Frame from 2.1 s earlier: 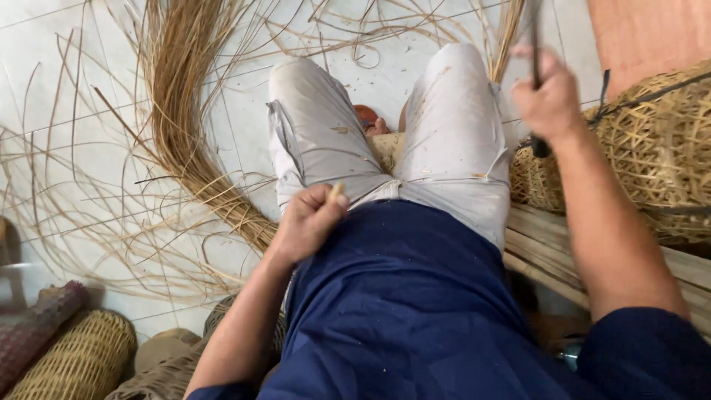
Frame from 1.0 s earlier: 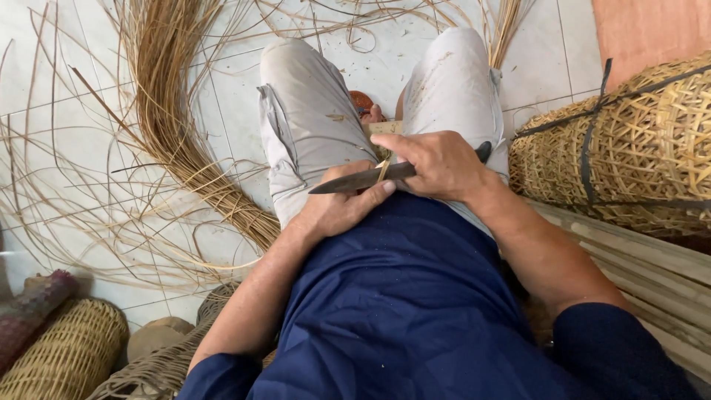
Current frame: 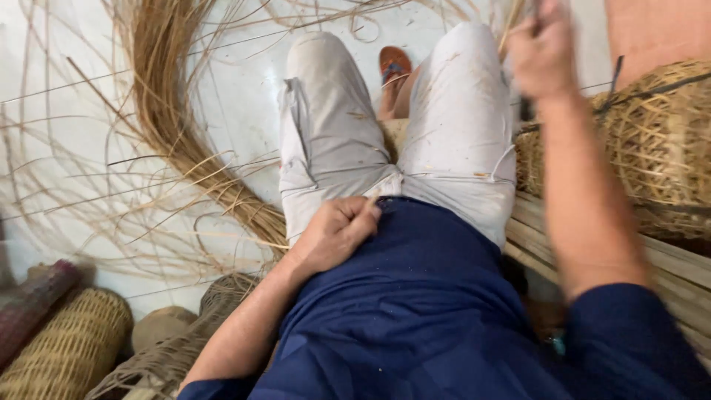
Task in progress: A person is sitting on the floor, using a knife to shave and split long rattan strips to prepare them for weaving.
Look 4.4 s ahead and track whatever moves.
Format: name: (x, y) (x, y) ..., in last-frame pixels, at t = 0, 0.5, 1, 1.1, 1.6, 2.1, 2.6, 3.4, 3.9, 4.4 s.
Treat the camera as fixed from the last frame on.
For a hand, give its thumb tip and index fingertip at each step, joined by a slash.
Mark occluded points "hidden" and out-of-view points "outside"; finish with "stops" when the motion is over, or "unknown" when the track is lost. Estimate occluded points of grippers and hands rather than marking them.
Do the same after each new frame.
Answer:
black-handled knife: (533, 28) (440, 119) (429, 122) (452, 136) (421, 127) (433, 186) (420, 111) (412, 153) (381, 160) (373, 165)
long thin rattan strip: (370, 203) (342, 182) (312, 160) (317, 171) (343, 135) (362, 163) (365, 172) (370, 179) (370, 182) (359, 186)
left hand: (378, 209)/(368, 235) (255, 21)/outside (395, 160)/(409, 97) (384, 158)/(392, 111) (336, 143)/(339, 145) (357, 167)/(366, 170) (357, 181)/(370, 172) (362, 191)/(373, 178) (398, 182)/(399, 173) (410, 177)/(403, 187)
right hand: (526, 27)/(517, 26) (438, 131)/(428, 103) (405, 131)/(409, 144) (420, 125)/(422, 145) (411, 148)/(404, 123) (398, 162)/(393, 167) (423, 135)/(450, 58) (414, 173)/(395, 131) (397, 181)/(377, 142) (385, 186)/(367, 132)

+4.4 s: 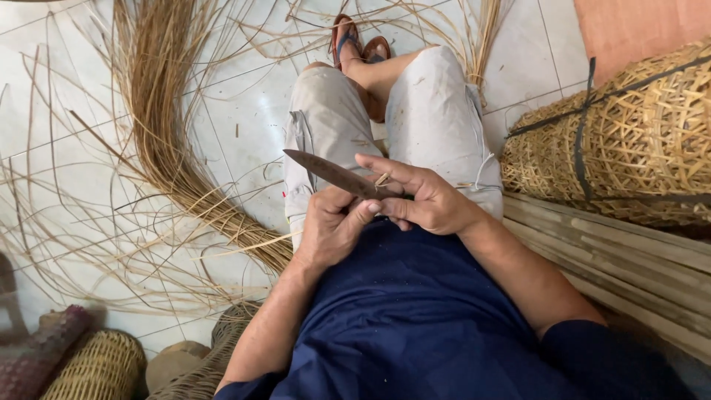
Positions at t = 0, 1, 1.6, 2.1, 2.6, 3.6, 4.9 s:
black-handled knife: (364, 188) (375, 194) (375, 189) (382, 182) (420, 158) (430, 142) (373, 202)
long thin rattan strip: (353, 209) (367, 208) (358, 210) (360, 206) (380, 196) (378, 181) (390, 199)
left hand: (400, 197)/(394, 206) (402, 198)/(403, 202) (380, 204)/(378, 205) (383, 194)/(381, 197) (390, 195)/(392, 185) (355, 202)/(361, 199) (360, 228)/(360, 226)
right hand: (378, 206)/(356, 157) (392, 213)/(376, 151) (385, 208)/(382, 146) (392, 201)/(385, 141) (403, 181)/(408, 178) (435, 169)/(414, 129) (394, 225)/(370, 194)

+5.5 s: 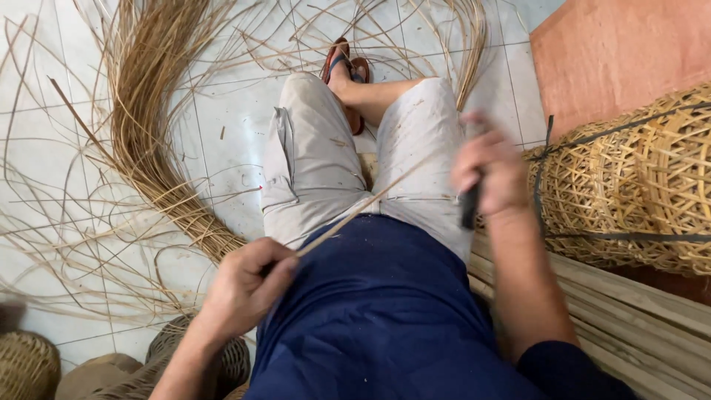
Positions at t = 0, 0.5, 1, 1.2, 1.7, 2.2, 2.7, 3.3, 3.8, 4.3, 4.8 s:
black-handled knife: (472, 167) (367, 197) (361, 203) (355, 201) (352, 203) (359, 198) (361, 196) (351, 200) (349, 197) (349, 195) (385, 189)
long thin rattan strip: (333, 228) (373, 196) (381, 191) (374, 193) (371, 193) (360, 183) (355, 177) (353, 187) (350, 187) (346, 185) (310, 152)
left hand: (293, 262)/(295, 266) (340, 223)/(342, 227) (373, 214)/(379, 213) (378, 208)/(380, 211) (373, 217)/(367, 215) (352, 208)/(355, 200) (341, 204)/(353, 194) (349, 206)/(358, 208) (348, 205)/(352, 206) (341, 201)/(344, 207) (297, 178)/(306, 170)
right hand: (467, 150)/(465, 119) (385, 221)/(361, 183) (364, 226)/(349, 176) (367, 225)/(354, 171) (368, 231)/(352, 173) (354, 213)/(342, 163) (361, 209)/(357, 181) (349, 213)/(332, 177) (352, 213)/(337, 173) (344, 207)/(331, 170) (387, 201)/(376, 182)

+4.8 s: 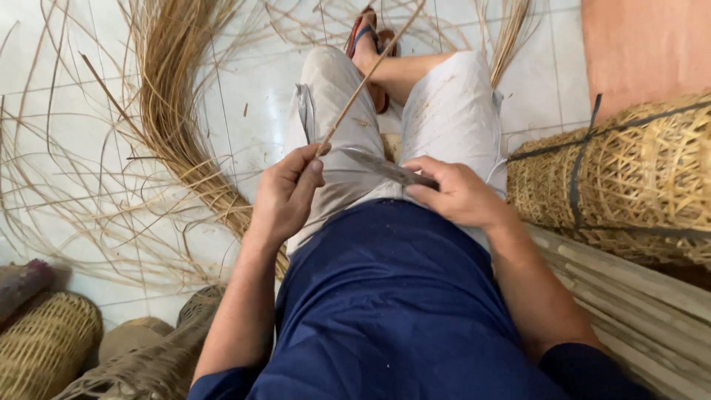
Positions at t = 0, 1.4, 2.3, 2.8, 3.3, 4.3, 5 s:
long thin rattan strip: (329, 136) (391, 176) (381, 178) (380, 189) (384, 191) (370, 193) (354, 191)
left hand: (315, 163)/(325, 155) (386, 187)/(393, 176) (383, 193)/(391, 185) (382, 199)/(383, 195) (388, 221)/(378, 219) (362, 195)/(359, 199) (348, 195)/(345, 201)
right hand: (409, 188)/(398, 167) (391, 180)/(385, 154) (393, 177)/(371, 166) (382, 191)/(385, 174) (387, 213)/(401, 209) (419, 181)/(423, 196) (451, 170)/(450, 185)

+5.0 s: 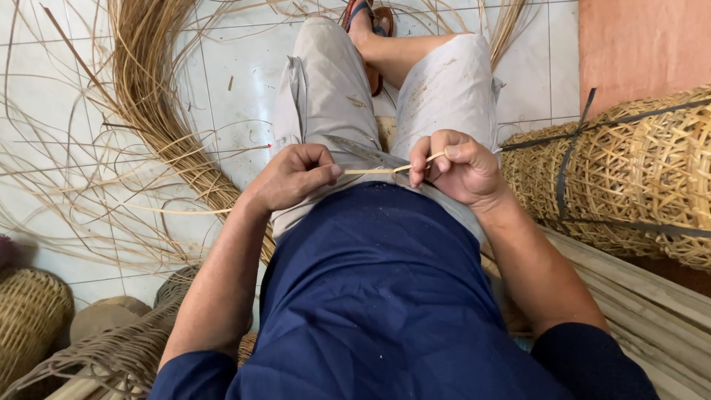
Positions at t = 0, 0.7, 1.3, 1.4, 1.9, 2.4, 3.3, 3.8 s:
long thin rattan strip: (347, 172) (328, 180) (316, 183) (310, 184) (267, 162) (251, 161) (295, 140) (366, 109)
left hand: (340, 176)/(336, 182) (318, 185)/(313, 191) (308, 186)/(304, 192) (303, 184)/(298, 190) (263, 167)/(263, 177) (375, 183)/(375, 151) (270, 125)/(263, 105) (380, 214)/(370, 189)
right hand: (448, 155)/(447, 170) (454, 169)/(455, 183) (481, 181)/(483, 194) (491, 179)/(493, 194) (595, 63)/(608, 29) (388, 180)/(381, 192) (419, 180)/(407, 184) (381, 203)/(379, 210)

